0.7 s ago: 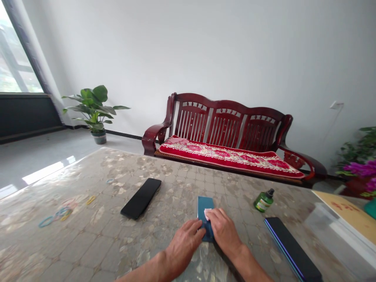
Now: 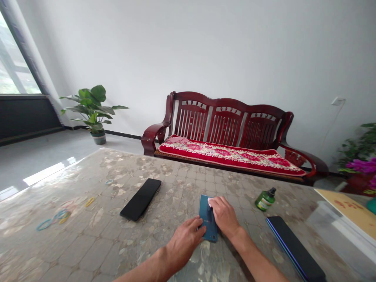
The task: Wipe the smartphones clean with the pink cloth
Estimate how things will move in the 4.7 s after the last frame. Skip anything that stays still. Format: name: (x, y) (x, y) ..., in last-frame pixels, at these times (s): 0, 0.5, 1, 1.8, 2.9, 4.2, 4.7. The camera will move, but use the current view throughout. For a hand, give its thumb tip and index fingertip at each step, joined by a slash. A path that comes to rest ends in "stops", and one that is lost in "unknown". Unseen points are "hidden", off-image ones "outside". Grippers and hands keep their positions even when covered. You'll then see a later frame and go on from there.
small pink cloth: (210, 201) (210, 217) (208, 208) (203, 205) (202, 214) (212, 198) (215, 204)
left hand: (202, 238)/(206, 234) (202, 234)/(206, 235) (202, 235)/(205, 236) (203, 238)/(207, 236) (203, 236)/(203, 241) (211, 246)/(208, 221) (207, 238)/(207, 215)
right hand: (215, 205)/(208, 205) (215, 224)/(206, 222) (213, 210)/(207, 213) (207, 208)/(201, 211) (206, 217)/(202, 221) (215, 199)/(211, 202) (218, 204)/(213, 204)

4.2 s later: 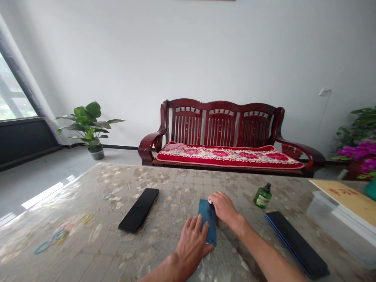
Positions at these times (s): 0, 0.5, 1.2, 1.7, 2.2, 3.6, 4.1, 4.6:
blue-backed smartphone: (207, 222) (204, 218) (197, 212) (196, 208) (194, 210) (198, 213) (200, 219) (199, 219)
small pink cloth: (210, 201) (213, 206) (192, 212) (194, 205) (208, 198) (195, 215) (210, 203) (213, 203)
left hand: (212, 250)/(208, 224) (208, 242)/(207, 219) (185, 223)/(192, 225) (181, 220)/(187, 222) (179, 221)/(186, 212) (185, 233)/(192, 219) (190, 215)/(193, 214) (196, 212)/(194, 206)
right hand: (213, 201)/(209, 205) (216, 206)/(211, 206) (197, 219)/(188, 214) (197, 210)/(188, 206) (209, 196)/(204, 198) (197, 218)/(194, 224) (216, 207)/(208, 205) (208, 222)/(202, 209)

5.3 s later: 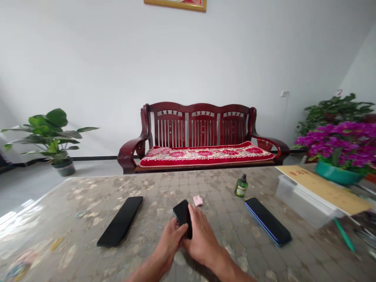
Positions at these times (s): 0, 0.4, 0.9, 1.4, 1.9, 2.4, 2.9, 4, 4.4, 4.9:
blue-backed smartphone: (184, 219) (236, 215) (262, 216) (262, 217) (267, 215) (271, 214) stops
small pink cloth: (198, 201) (198, 201) (198, 201) (198, 201) (198, 201) (198, 201) (198, 201) (200, 197) (204, 195) (205, 195)
black smartphone: (121, 220) (121, 220) (121, 220) (121, 220) (121, 220) (121, 220) (117, 222) (123, 218) (168, 220) (185, 220)
left hand: (191, 223)/(190, 220) (193, 238)/(194, 229) (184, 234)/(188, 228) (183, 236)/(189, 232) (184, 236)/(190, 237) (182, 236)/(188, 231) (143, 213)/(142, 200) (132, 215)/(126, 203) (175, 220)/(170, 201) (191, 221)/(185, 206)
right hand: (187, 238)/(188, 205) (244, 231)/(237, 201) (264, 217)/(262, 197) (262, 218)/(261, 197) (265, 215)/(264, 195) (262, 210)/(269, 196) (212, 209)/(208, 197) (203, 198)/(198, 196) (206, 195)/(202, 192) (207, 193)/(204, 192)

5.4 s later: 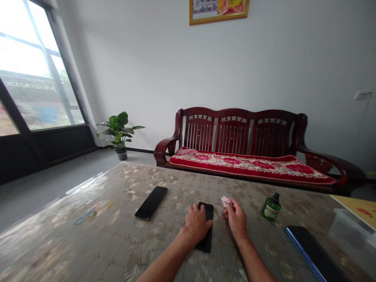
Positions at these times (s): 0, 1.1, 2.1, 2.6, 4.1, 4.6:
small pink cloth: (226, 202) (225, 203) (207, 210) (206, 218) (201, 202) (200, 203)
left hand: (209, 222)/(203, 210) (199, 263)/(202, 220) (196, 251)/(203, 231) (197, 252)/(205, 233) (196, 247)/(203, 239) (198, 246)/(202, 245)
right hand: (228, 202)/(225, 199) (224, 202)/(222, 202) (210, 211)/(204, 210) (212, 221)/(202, 216) (205, 205)/(196, 205) (205, 205)/(198, 208)

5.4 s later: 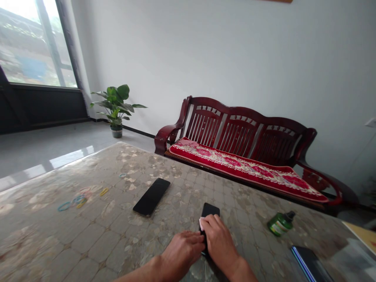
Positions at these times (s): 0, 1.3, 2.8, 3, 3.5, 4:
small pink cloth: (202, 222) (214, 214) (207, 214) (203, 232) (203, 223) (212, 216)
right hand: (208, 228)/(200, 227) (219, 219)/(210, 218) (212, 217)/(206, 221) (210, 236)/(203, 241) (208, 228)/(203, 233) (217, 219)/(210, 222)

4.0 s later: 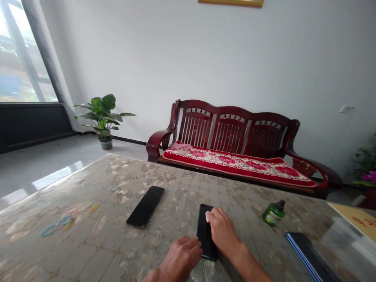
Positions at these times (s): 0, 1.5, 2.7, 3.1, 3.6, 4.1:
small pink cloth: (209, 216) (221, 217) (215, 225) (215, 212) (210, 210) (209, 209)
black smartphone: (207, 231) (203, 217) (212, 232) stops
left hand: (204, 253)/(202, 258) (196, 228)/(195, 210) (203, 258)/(211, 250) (206, 258)/(210, 251) (208, 257)/(210, 253) (209, 256)/(212, 253)
right hand: (214, 219)/(207, 222) (225, 222)/(219, 215) (221, 230)/(211, 226) (220, 214)/(212, 215) (215, 212)/(208, 213) (213, 212)/(207, 215)

